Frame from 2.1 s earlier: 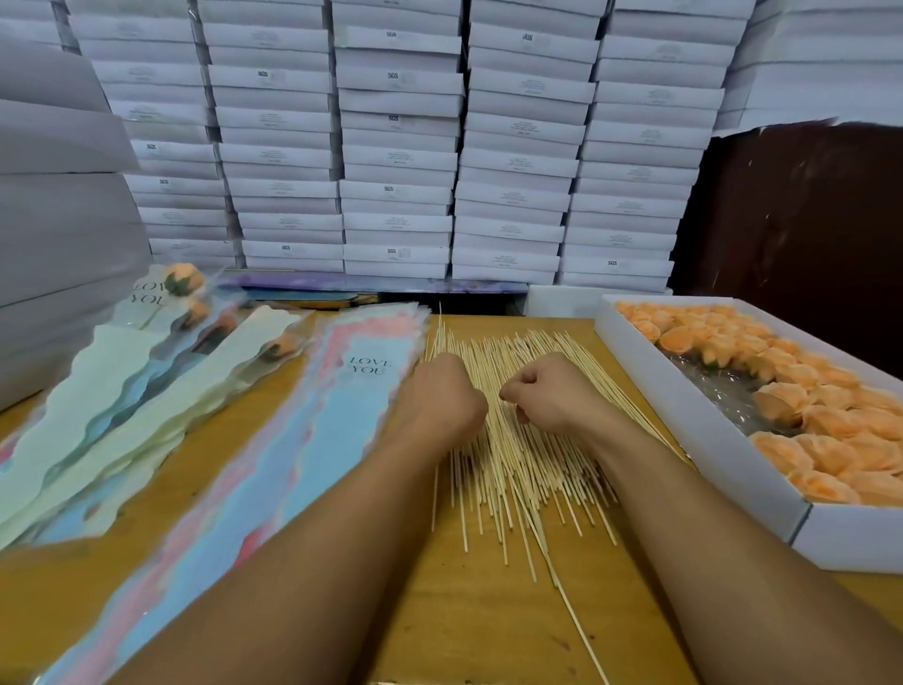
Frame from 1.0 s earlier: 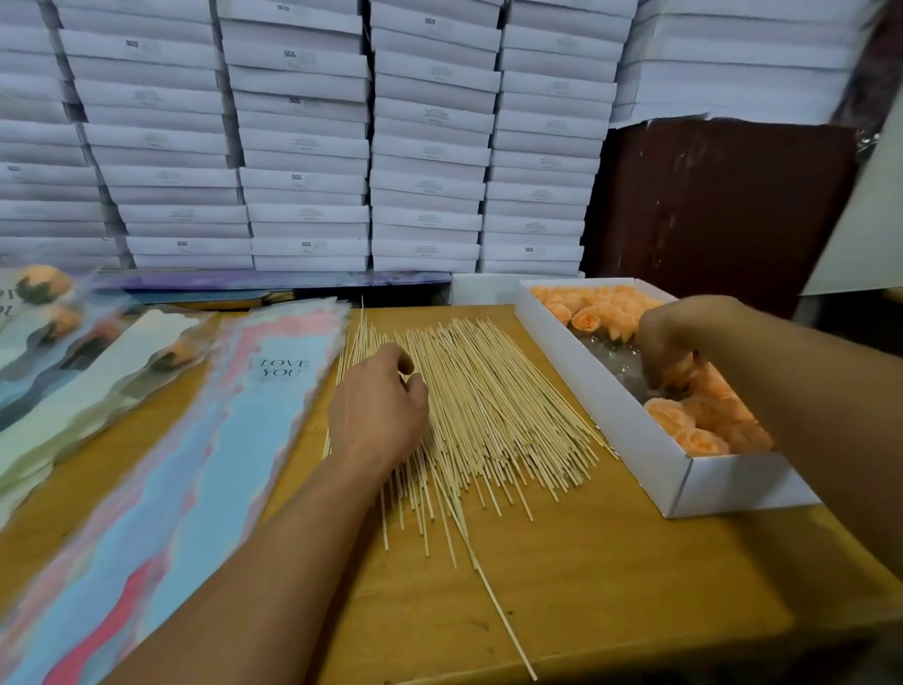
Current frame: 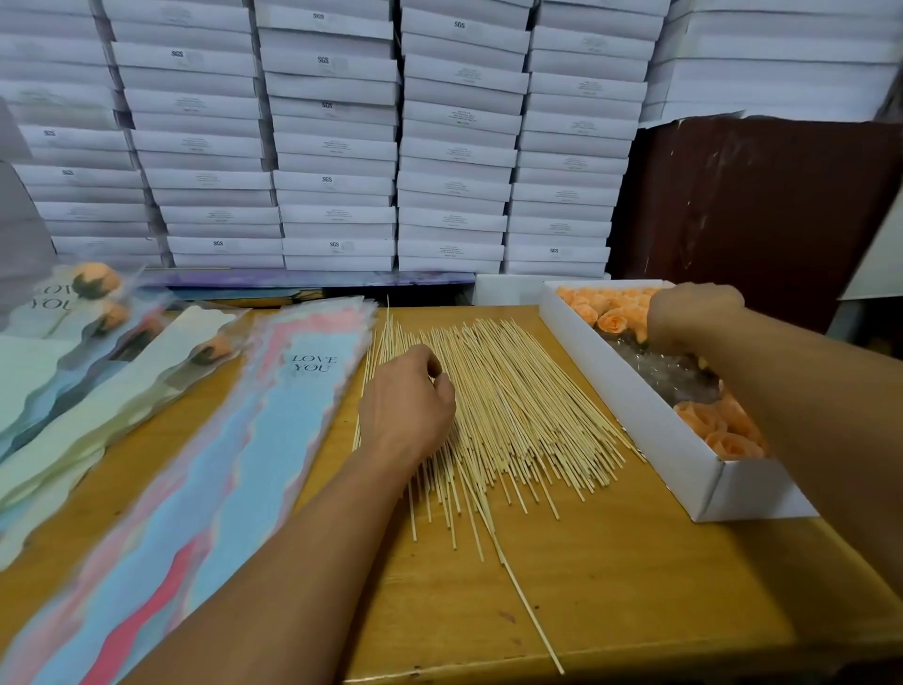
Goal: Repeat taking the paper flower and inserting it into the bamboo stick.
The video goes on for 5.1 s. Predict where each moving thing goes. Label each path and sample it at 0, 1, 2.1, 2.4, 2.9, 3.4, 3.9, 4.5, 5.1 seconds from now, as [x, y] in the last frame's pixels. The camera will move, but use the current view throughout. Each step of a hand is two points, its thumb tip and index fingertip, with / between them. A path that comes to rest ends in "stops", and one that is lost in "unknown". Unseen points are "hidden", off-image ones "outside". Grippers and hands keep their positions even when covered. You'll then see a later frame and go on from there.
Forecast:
orange paper rose head: hidden [470, 364] [425, 346] [421, 346] [415, 343] [411, 342] [396, 344] [387, 338] [390, 333]
thin bamboo stick: hidden hidden [485, 420] [477, 408] [493, 397] [489, 400] [491, 439] [532, 481] [528, 484]
left hand: [439, 368]/[437, 372] [485, 387]/[479, 365] [443, 349]/[435, 356] [440, 346]/[431, 355] [431, 344]/[423, 360] [429, 340]/[424, 357] [398, 341]/[371, 331] [389, 334]/[403, 339] [395, 327]/[407, 330]
right hand: [668, 331]/[670, 327] [458, 368]/[466, 338] [472, 402]/[478, 416] [478, 406]/[478, 414] [477, 376]/[459, 384] [477, 375]/[452, 363] [477, 391]/[443, 365] [444, 385]/[409, 381] [444, 388]/[413, 352]

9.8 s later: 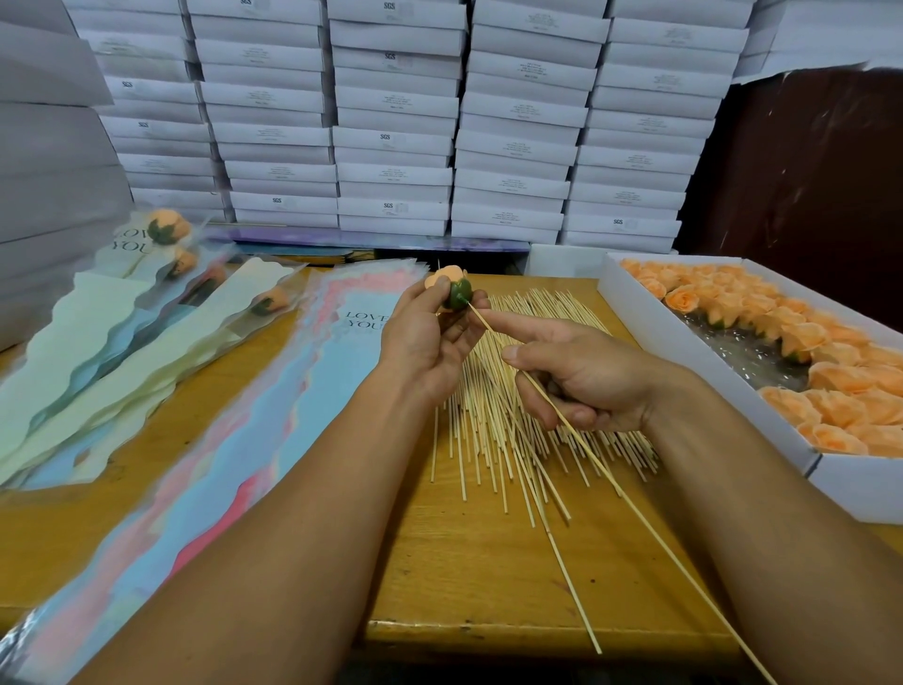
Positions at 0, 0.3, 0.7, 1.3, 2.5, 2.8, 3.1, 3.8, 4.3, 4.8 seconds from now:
orange paper rose head: [451, 285] [453, 283] [457, 281] [461, 273] [451, 276] [455, 277] [457, 280] [460, 281] [464, 278] [497, 276]
thin bamboo stick: [593, 458] [594, 458] [588, 456] [569, 453] [563, 453] [562, 454] [557, 455] [555, 452] [554, 448] [552, 441]
left hand: [448, 285]/[452, 279] [452, 285]/[454, 278] [458, 282]/[460, 284] [484, 299]/[484, 307] [477, 302]/[474, 310] [477, 301]/[479, 311] [477, 305]/[480, 313] [475, 310]/[482, 315] [480, 307]/[490, 317] [480, 318]/[479, 325]
right hand: [507, 349]/[476, 306] [508, 348]/[477, 308] [505, 348]/[480, 309] [502, 345]/[482, 299] [496, 354]/[478, 367] [496, 353]/[477, 373] [496, 358]/[478, 378] [499, 356]/[484, 379] [499, 348]/[483, 371] [514, 338]/[496, 360]

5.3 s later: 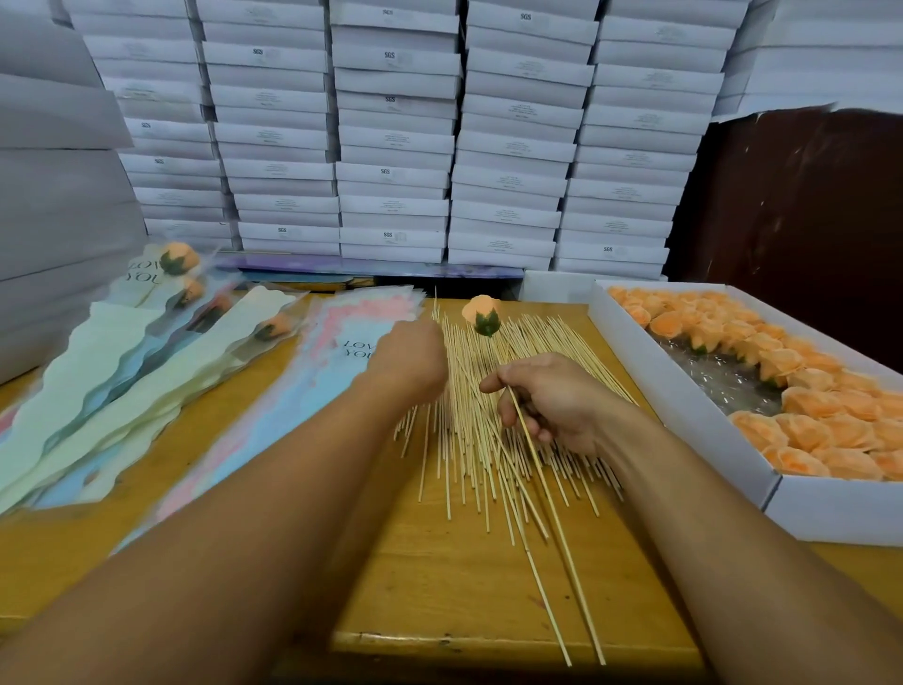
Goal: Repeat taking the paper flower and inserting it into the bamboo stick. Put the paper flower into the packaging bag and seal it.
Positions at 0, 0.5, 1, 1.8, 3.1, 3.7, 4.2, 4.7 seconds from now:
orange paper rose head: [483, 314] [481, 314] [480, 315] [480, 314] [512, 296] [494, 299] [511, 295] [523, 310]
thin bamboo stick: [539, 466] [539, 469] [536, 468] [538, 471] [542, 442] [564, 448] [571, 440] [574, 413]
blue LOVE YOU packaging sleeve: [327, 381] [331, 434] [330, 445] [315, 453] [437, 478] [466, 487] [479, 500] [428, 543]
left hand: [415, 362]/[427, 355] [379, 368]/[358, 347] [371, 389]/[365, 371] [364, 339]/[357, 344] [471, 345]/[391, 303] [432, 340]/[443, 342] [443, 354]/[446, 357] [467, 400]/[467, 354]
right hand: [504, 370]/[483, 389] [504, 370]/[483, 390] [503, 373]/[483, 392] [503, 371]/[484, 391] [513, 352]/[494, 358] [509, 350]/[490, 357] [521, 345]/[508, 355] [537, 351]/[516, 353]

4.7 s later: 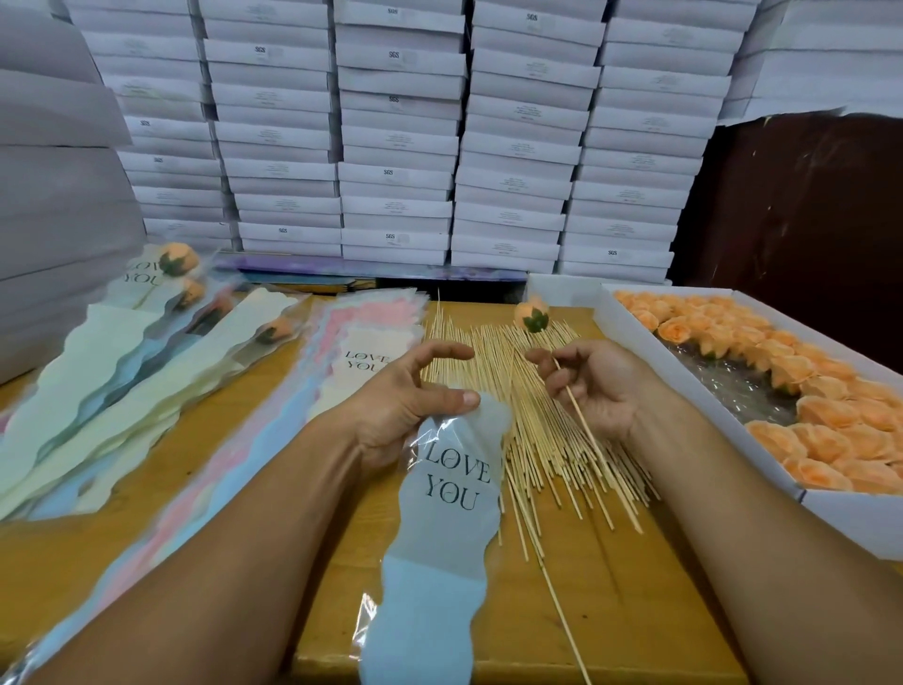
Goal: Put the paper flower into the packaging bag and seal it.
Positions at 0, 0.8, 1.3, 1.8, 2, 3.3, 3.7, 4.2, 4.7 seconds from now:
orange paper rose head: [532, 315] [561, 310] [576, 317] [578, 319] [582, 321] [599, 306] [595, 301] [578, 293] [556, 292]
thin bamboo stick: [584, 421] [492, 353] [506, 357] [509, 361] [510, 362] [516, 372] [511, 375] [511, 375] [508, 385]
blue LOVE YOU packaging sleeve: [437, 558] [433, 549] [457, 555] [453, 553] [458, 567] [406, 579] [389, 587] [390, 590] [417, 584]
left hand: [477, 408]/[475, 360] [486, 411]/[482, 385] [485, 408]/[483, 391] [468, 392]/[479, 389] [471, 396]/[478, 403] [460, 400]/[464, 419] [466, 406]/[467, 426] [473, 408]/[473, 425] [477, 404]/[474, 419]
right hand: [546, 357]/[525, 359] [527, 321]/[517, 323] [538, 323]/[531, 327] [541, 327]/[533, 330] [542, 327]/[534, 331] [557, 329]/[548, 329] [553, 325]/[545, 324] [542, 324]/[535, 324] [525, 324]/[520, 328]

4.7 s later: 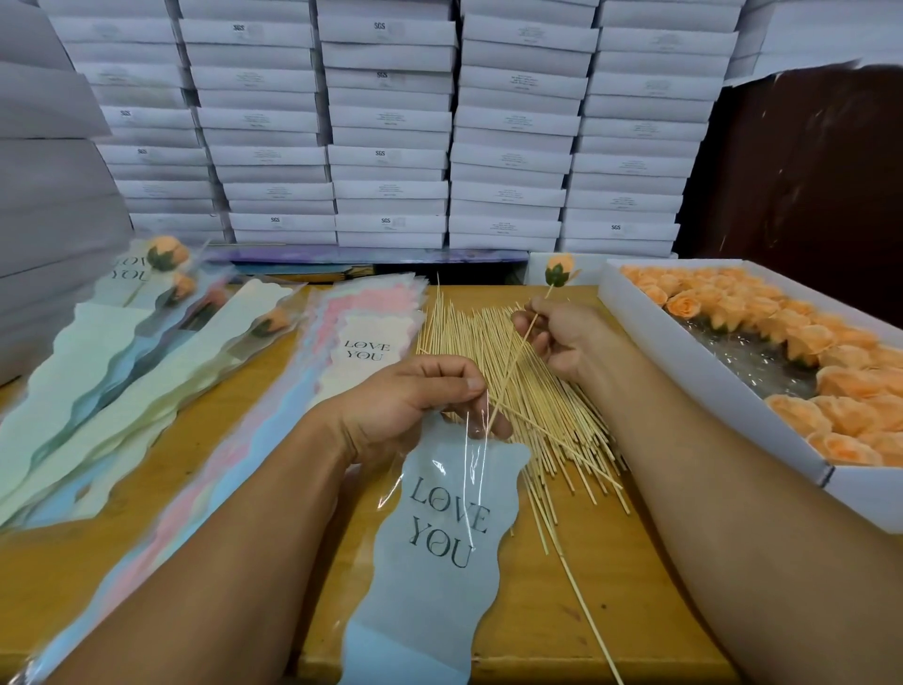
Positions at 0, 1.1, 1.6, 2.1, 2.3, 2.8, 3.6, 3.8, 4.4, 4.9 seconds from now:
orange paper rose head: [560, 270] [461, 267] [455, 263] [451, 270] [451, 286] [434, 305] [459, 320] [454, 327] [448, 377] [440, 364]
thin bamboo stick: [514, 369] [509, 413] [477, 416] [490, 418] [474, 427] [469, 446] [483, 448] [477, 448] [442, 477] [478, 449]
blue LOVE YOU packaging sleeve: [427, 579] [511, 523] [452, 526] [474, 528] [450, 534] [477, 541] [469, 539] [465, 533] [427, 520] [493, 500]
left hand: [483, 390]/[480, 406] [440, 333]/[453, 352] [438, 333]/[449, 351] [439, 328]/[451, 345] [441, 330]/[453, 345] [447, 335]/[462, 351] [444, 332]/[457, 355] [440, 328]/[453, 347] [425, 318]/[436, 332] [405, 317]/[420, 333]
right hand: [529, 305]/[524, 309] [469, 329]/[456, 331] [463, 311]/[455, 330] [451, 315]/[455, 337] [448, 341]/[439, 339] [468, 277]/[450, 316] [462, 305]/[452, 323] [459, 307]/[449, 326] [469, 281]/[453, 353] [463, 292]/[450, 345]

